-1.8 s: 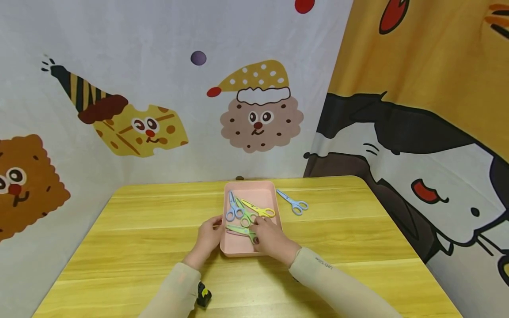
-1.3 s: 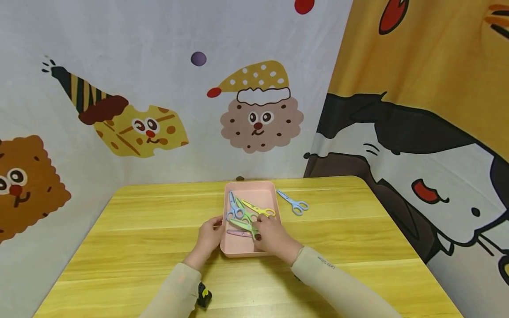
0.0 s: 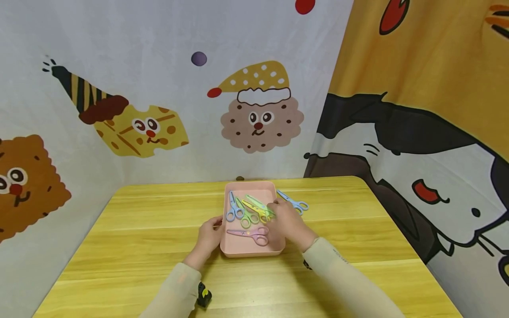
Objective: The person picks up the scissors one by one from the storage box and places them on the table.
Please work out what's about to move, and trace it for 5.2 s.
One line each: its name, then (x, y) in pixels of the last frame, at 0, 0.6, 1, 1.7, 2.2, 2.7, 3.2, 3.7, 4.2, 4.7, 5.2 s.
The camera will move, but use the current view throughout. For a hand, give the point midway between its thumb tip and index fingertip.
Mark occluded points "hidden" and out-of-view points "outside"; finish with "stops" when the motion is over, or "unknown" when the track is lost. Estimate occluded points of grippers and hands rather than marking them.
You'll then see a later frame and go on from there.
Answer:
green scissors: (264, 208) (271, 205) (276, 201) (285, 198) (290, 198) (295, 195) (299, 194) (303, 194) (308, 194) (312, 194) (314, 196)
right hand: (268, 215) (275, 211) (279, 208) (289, 205) (294, 203) (299, 202) (303, 201) (307, 199) (312, 200) (316, 199) (319, 200)

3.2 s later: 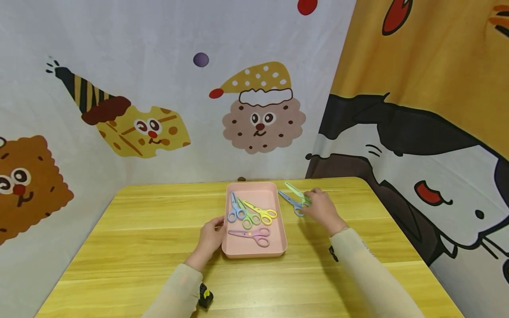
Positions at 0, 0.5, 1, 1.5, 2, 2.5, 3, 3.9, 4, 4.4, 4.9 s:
green scissors: (301, 195) (305, 195) (309, 195) (313, 195) (316, 197) (319, 200) stops
right hand: (305, 202) (309, 200) (314, 201) (318, 200) (320, 201) (323, 205) stops

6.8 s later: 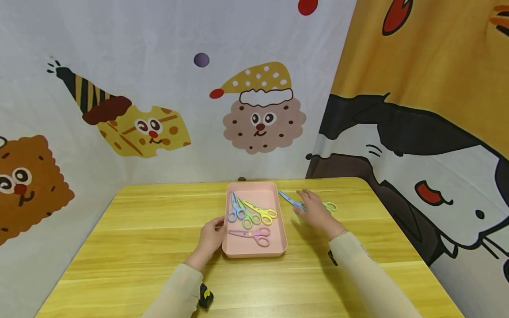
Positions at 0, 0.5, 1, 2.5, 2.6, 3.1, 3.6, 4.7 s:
right hand: (297, 200) (286, 205) (275, 211) (255, 232) (254, 233) (252, 239) stops

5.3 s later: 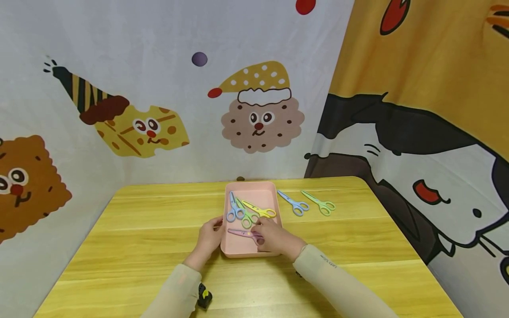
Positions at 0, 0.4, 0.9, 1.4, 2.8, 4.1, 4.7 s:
pink scissors: (250, 234) (250, 235) (250, 235) (252, 229) (258, 217) (269, 211) (275, 208)
right hand: (255, 241) (255, 241) (255, 241) (258, 235) (264, 225) (272, 218) (278, 215)

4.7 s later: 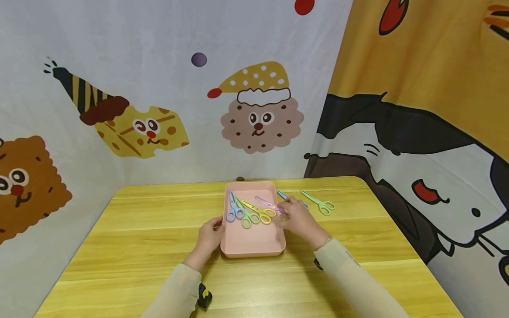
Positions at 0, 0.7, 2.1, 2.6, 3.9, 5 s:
pink scissors: (274, 208) (282, 205) (298, 201) (303, 198) (313, 198) (327, 199)
right hand: (277, 215) (287, 211) (301, 207) (307, 205) (317, 205) (330, 204)

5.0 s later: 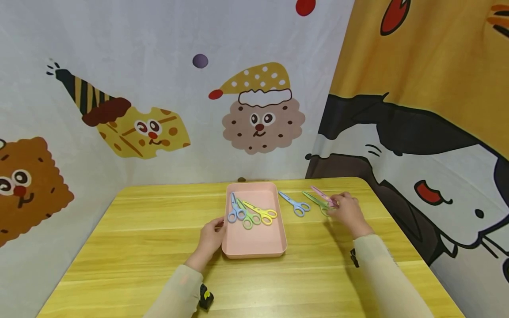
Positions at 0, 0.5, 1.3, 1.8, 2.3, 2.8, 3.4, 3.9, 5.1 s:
pink scissors: (328, 200) (335, 201) (344, 203) stops
right hand: (331, 205) (339, 206) (348, 208) (351, 209) (352, 212) (353, 213) (353, 211) (354, 209) (333, 200)

